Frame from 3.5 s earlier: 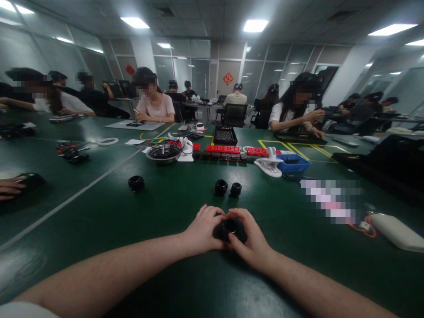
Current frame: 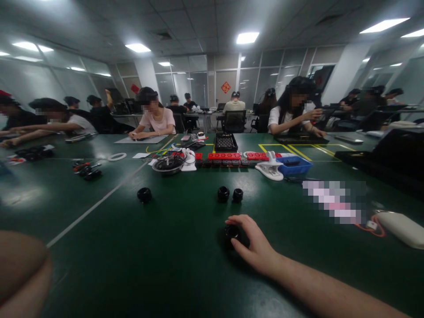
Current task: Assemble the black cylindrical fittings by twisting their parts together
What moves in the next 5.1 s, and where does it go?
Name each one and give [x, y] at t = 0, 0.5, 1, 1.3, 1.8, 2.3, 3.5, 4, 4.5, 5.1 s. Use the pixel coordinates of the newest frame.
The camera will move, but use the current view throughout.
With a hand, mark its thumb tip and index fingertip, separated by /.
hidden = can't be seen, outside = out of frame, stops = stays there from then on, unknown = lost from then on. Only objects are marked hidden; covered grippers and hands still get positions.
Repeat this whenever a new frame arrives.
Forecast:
right hand: [236, 240]/[229, 222] [237, 240]/[230, 220] [238, 241]/[232, 214] [234, 239]/[235, 208] [232, 241]/[232, 215] [237, 238]/[232, 210] [243, 239]/[230, 217] [229, 244]/[236, 215] stops

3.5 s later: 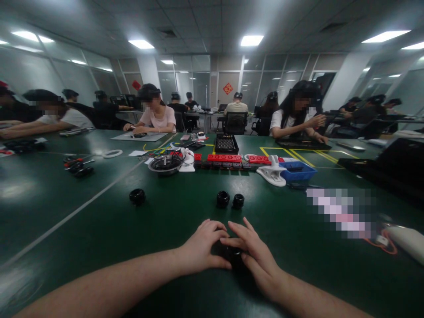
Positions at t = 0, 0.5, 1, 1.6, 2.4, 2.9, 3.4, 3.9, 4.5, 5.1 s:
black cylindrical fitting: [137, 196] [137, 196] [137, 196] [137, 196] [137, 196] [137, 196] [137, 196] [137, 196] [134, 190] [120, 184]
left hand: [230, 270]/[233, 241] [228, 266]/[230, 243] [230, 267]/[233, 239] [230, 267]/[231, 241] [230, 268]/[233, 239] [231, 265]/[230, 244] [230, 267]/[233, 236] [156, 194]/[142, 177] [136, 196]/[130, 187] [123, 189]/[120, 183]
right hand: [245, 254]/[232, 228] [228, 258]/[237, 225] [237, 254]/[233, 227] [237, 256]/[236, 227] [246, 249]/[231, 231] [232, 252]/[236, 225] [240, 253]/[230, 232] stops

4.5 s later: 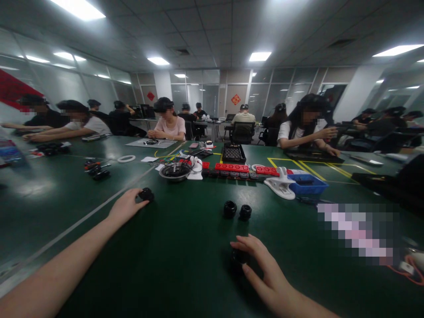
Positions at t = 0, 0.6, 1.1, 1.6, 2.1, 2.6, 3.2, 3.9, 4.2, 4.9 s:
black cylindrical fitting: [146, 195] [133, 188] stops
left hand: [147, 201]/[142, 192] [136, 193]/[133, 187] [141, 192]/[133, 184] [211, 253]/[209, 226] [246, 286]/[243, 254] [242, 284]/[240, 259] [246, 295]/[242, 253] [240, 284]/[244, 251] [244, 292]/[241, 252] [243, 286]/[243, 249]
right hand: [247, 267]/[240, 240] [247, 267]/[240, 240] [247, 267]/[239, 240] [247, 267]/[239, 241] [245, 269]/[238, 241] [235, 270]/[244, 236] [250, 261]/[247, 233] [245, 268]/[237, 242] [248, 263]/[243, 237] [253, 265]/[237, 247]

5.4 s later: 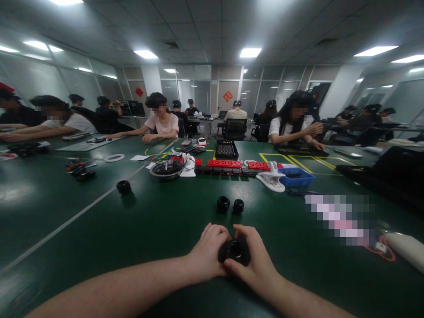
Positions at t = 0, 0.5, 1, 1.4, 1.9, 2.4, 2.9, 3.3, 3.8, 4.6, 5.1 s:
right hand: [230, 257]/[234, 229] [241, 258]/[230, 237] [232, 256]/[236, 229] [234, 256]/[233, 233] [242, 255]/[230, 240] [234, 254]/[235, 234] [242, 257]/[226, 251] [233, 256]/[236, 230] [239, 258]/[228, 239] [233, 254]/[235, 233] [239, 261]/[227, 238]

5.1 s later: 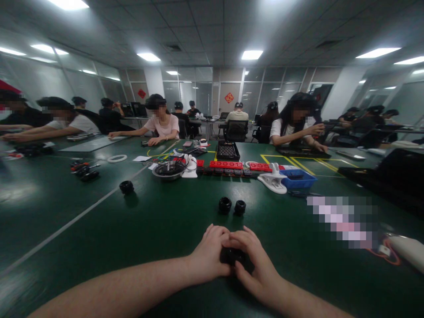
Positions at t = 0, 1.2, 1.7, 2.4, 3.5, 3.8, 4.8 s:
black cylindrical fitting: [232, 255] [232, 256] [235, 253] [233, 253] [208, 233] [173, 210] [145, 187]
left hand: [232, 270]/[237, 245] [233, 269]/[235, 247] [236, 273]/[235, 245] [233, 270]/[236, 244] [213, 247]/[205, 232] [180, 217]/[174, 211] [155, 190]/[141, 191]
right hand: [241, 262]/[229, 239] [243, 262]/[230, 245] [231, 266]/[235, 237] [242, 262]/[232, 241] [247, 261]/[237, 240] [247, 260]/[237, 239] [244, 257]/[235, 237]

